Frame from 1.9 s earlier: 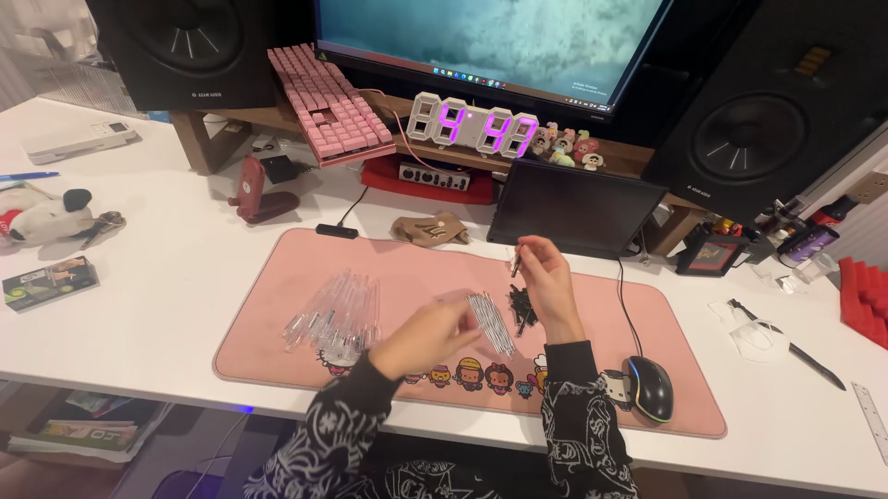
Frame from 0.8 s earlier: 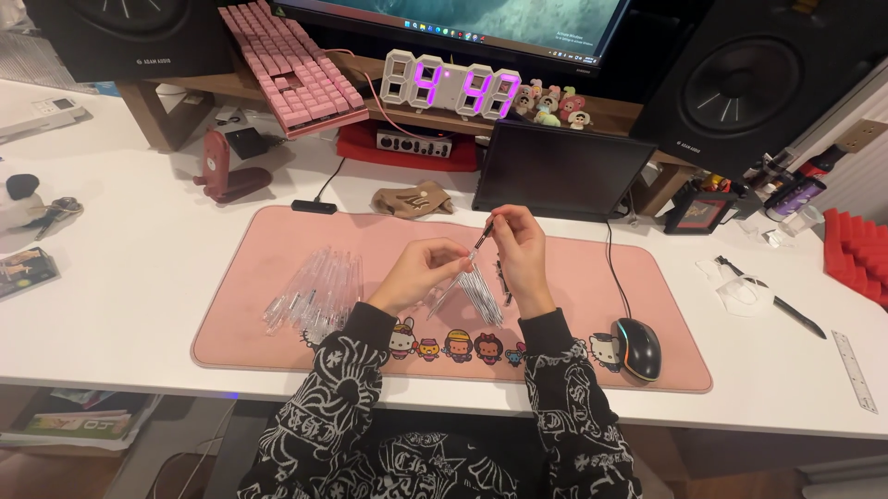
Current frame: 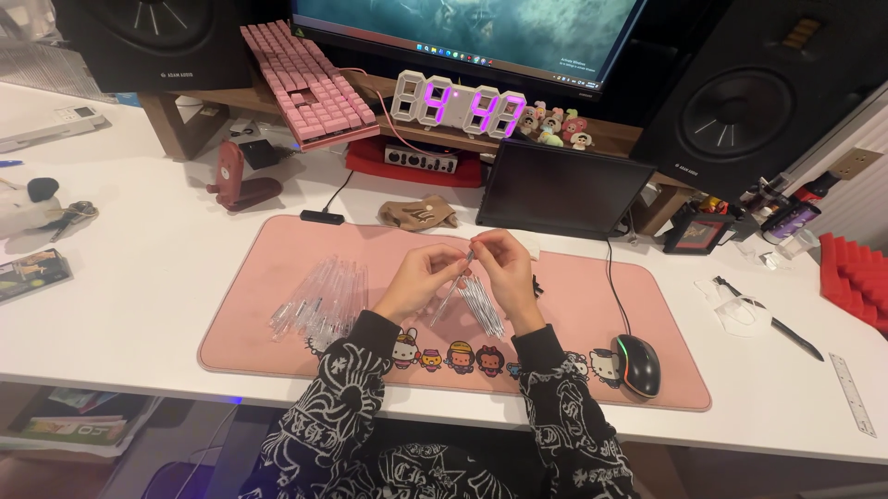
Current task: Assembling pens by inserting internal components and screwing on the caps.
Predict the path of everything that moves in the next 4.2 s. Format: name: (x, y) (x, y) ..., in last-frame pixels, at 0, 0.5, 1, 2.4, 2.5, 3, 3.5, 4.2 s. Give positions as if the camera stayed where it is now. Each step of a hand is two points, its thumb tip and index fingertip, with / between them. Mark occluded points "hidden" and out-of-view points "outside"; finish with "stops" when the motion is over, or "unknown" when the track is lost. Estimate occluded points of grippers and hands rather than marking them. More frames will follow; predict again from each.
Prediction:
clear pen barrel with refill: (452, 286) (451, 285) (454, 291) (465, 261) (470, 250) (426, 234) (435, 244) (443, 242)
black pen clicker cap: (470, 254) (471, 254) (478, 253) (495, 239) (506, 234) (459, 256) (458, 269) (467, 267)
left hand: (469, 267)/(470, 261) (468, 265)/(471, 259) (470, 269)/(476, 264) (470, 269)/(470, 255) (464, 269)/(464, 246) (406, 220)/(418, 218) (419, 225)/(433, 228) (435, 235)/(447, 237)
right hand: (473, 244)/(472, 239) (478, 242)/(475, 237) (485, 238)/(483, 234) (502, 231)/(501, 222) (520, 229)/(517, 222) (462, 259)/(458, 245) (468, 264)/(445, 250) (475, 257)/(452, 247)

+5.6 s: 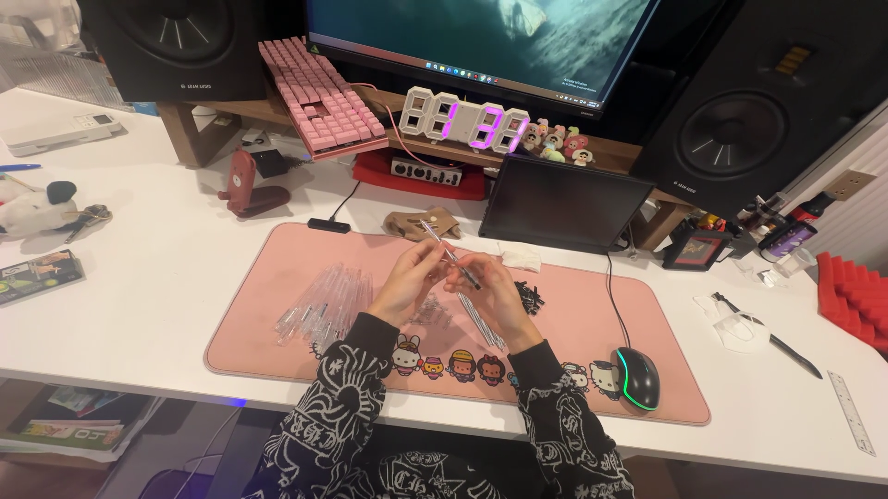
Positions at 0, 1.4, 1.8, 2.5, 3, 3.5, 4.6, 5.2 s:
clear pen barrel with refill: (448, 251) (450, 244) (448, 273) (469, 245) (436, 244) (467, 267) (478, 250) (472, 251)
black pen clicker cap: (472, 279) hidden hidden (500, 248) (459, 266) (444, 289) (447, 252) (438, 253)
left hand: (442, 245)/(454, 250) (443, 247)/(446, 238) (450, 255)/(461, 263) (427, 233)/(446, 237) (442, 246)/(452, 244) (459, 265)/(471, 272) (434, 240)/(463, 241) (451, 255)/(461, 243)
right hand: (488, 259)/(457, 259) (481, 261)/(477, 253) (483, 254)/(468, 246) (505, 247)/(497, 240) (465, 265)/(459, 255) (483, 255)/(469, 253) (498, 248)/(487, 245) (493, 251)/(483, 249)

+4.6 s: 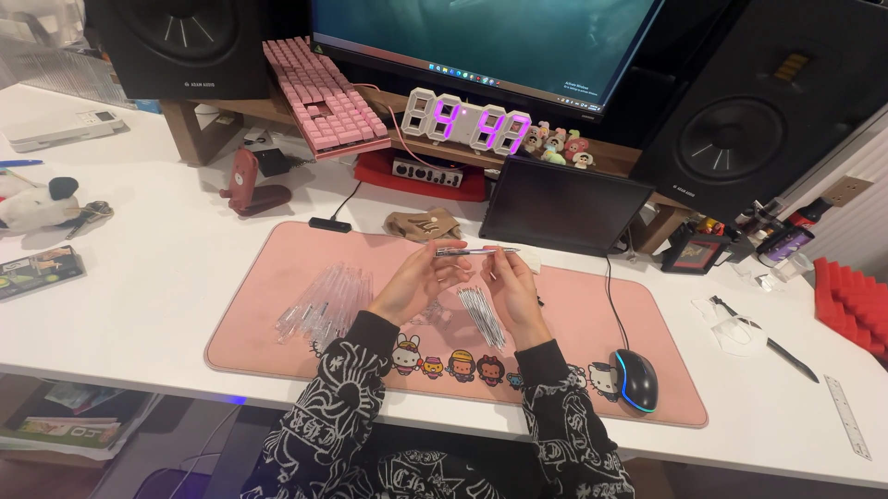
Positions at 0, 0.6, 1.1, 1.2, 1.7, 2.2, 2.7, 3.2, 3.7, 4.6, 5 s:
clear pen barrel with refill: (479, 251) (473, 252) (561, 279) (573, 299) (578, 307) (582, 316) stops
black pen clicker cap: (448, 252) (440, 253) (554, 313) (576, 329) (585, 334) (594, 339) stops
clear empty pen barrel: hidden hidden hidden hidden hidden hidden (304, 280) (423, 216) (452, 221) (448, 239) (467, 228)
left hand: (435, 241)/(464, 241) (451, 256)/(461, 244) (459, 315)/(467, 286) (426, 299)/(432, 286) (304, 292)/(291, 290) (308, 297)/(296, 298) (300, 288)/(294, 290) (415, 232)/(422, 234) (441, 244)/(440, 243) (450, 249)/(444, 247) (452, 251)/(445, 252)
right hand: (499, 249)/(487, 247) (493, 252)/(484, 250) (558, 261)/(557, 260) (562, 281)/(568, 280) (528, 275)/(536, 266) (411, 239)/(419, 225) (429, 218)/(429, 212) (466, 227)/(463, 224) (451, 232)/(448, 231) (447, 231)/(441, 235) (463, 222)/(455, 235)

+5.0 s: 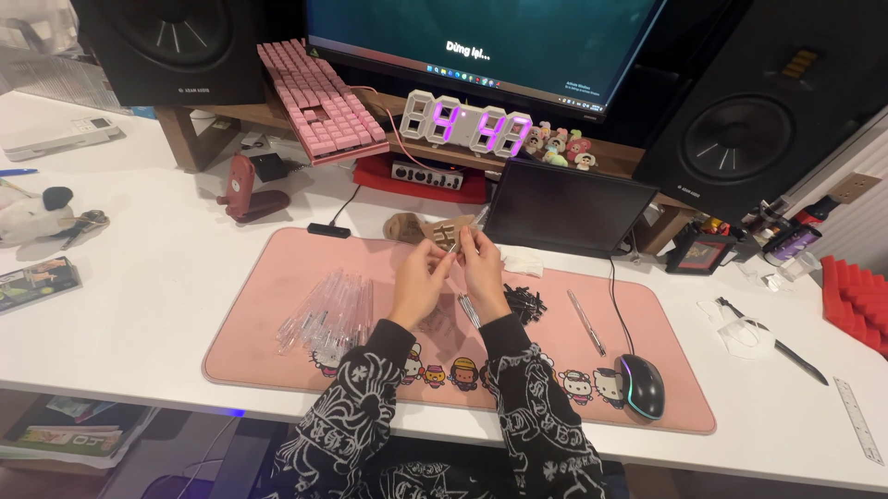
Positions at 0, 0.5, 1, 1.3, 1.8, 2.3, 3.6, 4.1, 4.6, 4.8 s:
clear empty pen barrel: (468, 233) (462, 253) (457, 249) (465, 257) (457, 227) (470, 256) (468, 252) (433, 231) (438, 238) (452, 239)
left hand: (452, 257)/(445, 257) (463, 264)/(454, 266) (461, 258)/(450, 257) (466, 269)/(458, 273) (443, 252)/(447, 265) (470, 273)/(462, 283) (457, 262)/(457, 274) (435, 238)/(433, 226) (437, 244)/(435, 249) (452, 260)/(442, 260)
right hand: (463, 227)/(455, 240) (475, 224)/(465, 232) (463, 230)/(455, 234) (482, 225)/(473, 225) (448, 235)/(442, 248) (485, 223)/(473, 227) (501, 219)/(493, 220) (475, 226)/(471, 230) (456, 230)/(451, 234) (446, 235)/(443, 236)

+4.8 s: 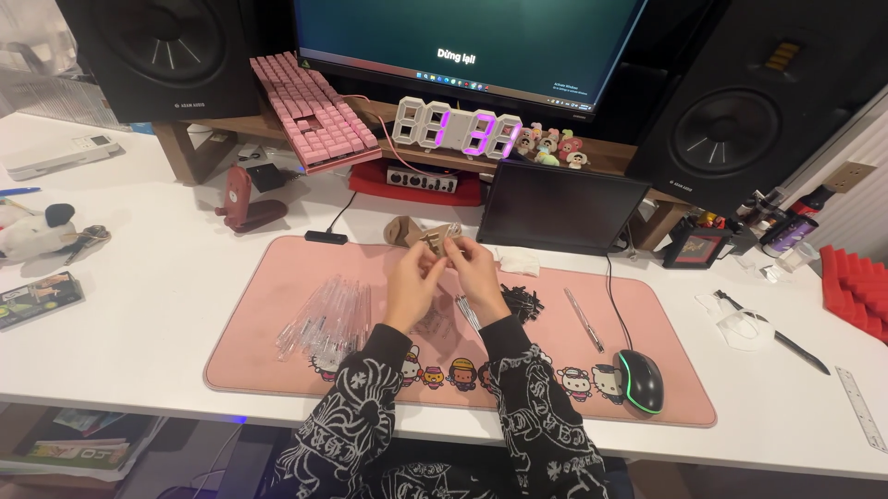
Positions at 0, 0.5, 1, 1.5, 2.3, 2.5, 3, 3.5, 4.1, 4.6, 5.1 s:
clear empty pen barrel: (447, 241) (459, 246) (458, 239) (450, 238) (452, 239) (462, 256) (455, 255) (457, 257) (461, 259) (454, 256) (453, 255)
left hand: (447, 262)/(437, 263) (455, 273)/(450, 277) (454, 269)/(450, 276) (448, 270)/(444, 277) (451, 269)/(447, 275) (458, 278)/(450, 279) (450, 274)/(443, 275) (451, 279)/(441, 276) (455, 277)/(446, 278) (449, 270)/(439, 272) (449, 267)/(443, 270)
right hand: (441, 237)/(438, 239) (464, 228)/(454, 235) (459, 234)/(451, 241) (451, 240)/(445, 246) (451, 240)/(446, 248) (473, 229)/(463, 232) (462, 234)/(453, 237) (468, 236)/(460, 238) (480, 229)/(473, 232) (473, 225)/(468, 231) (468, 223)/(462, 227)

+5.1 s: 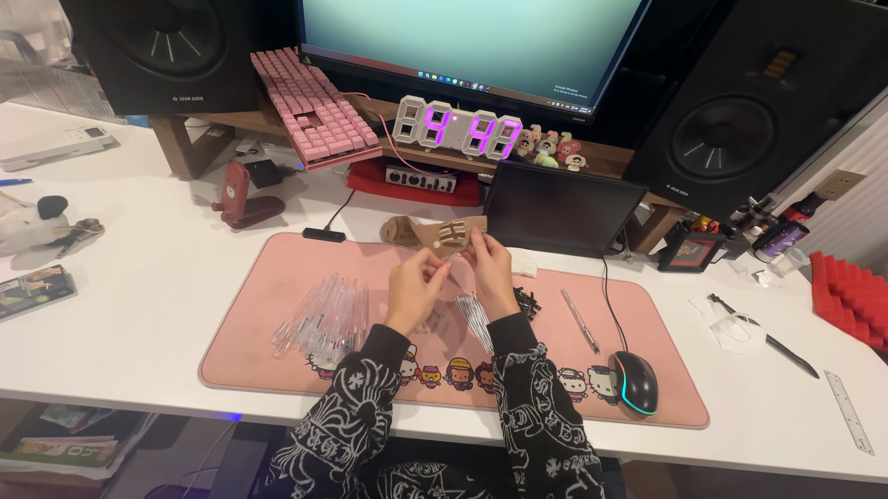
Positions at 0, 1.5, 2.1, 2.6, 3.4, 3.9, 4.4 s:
clear empty pen barrel: (452, 255) (388, 231) (385, 231) (393, 228) (401, 234) (416, 242) (430, 247)
brown patterned cloth: (434, 233) (441, 235) (414, 238) stops
left hand: (449, 267)/(443, 270) (381, 225)/(392, 228) (379, 225)/(391, 229) (389, 226)/(404, 227) (399, 230)/(410, 231) (418, 240)/(422, 239) (428, 246)/(432, 240)
right hand: (469, 224)/(462, 227) (474, 230)/(470, 230) (412, 286)/(400, 268) (450, 331)/(448, 326) (447, 304)/(442, 297) (481, 257)/(477, 248) (490, 252)/(489, 242)

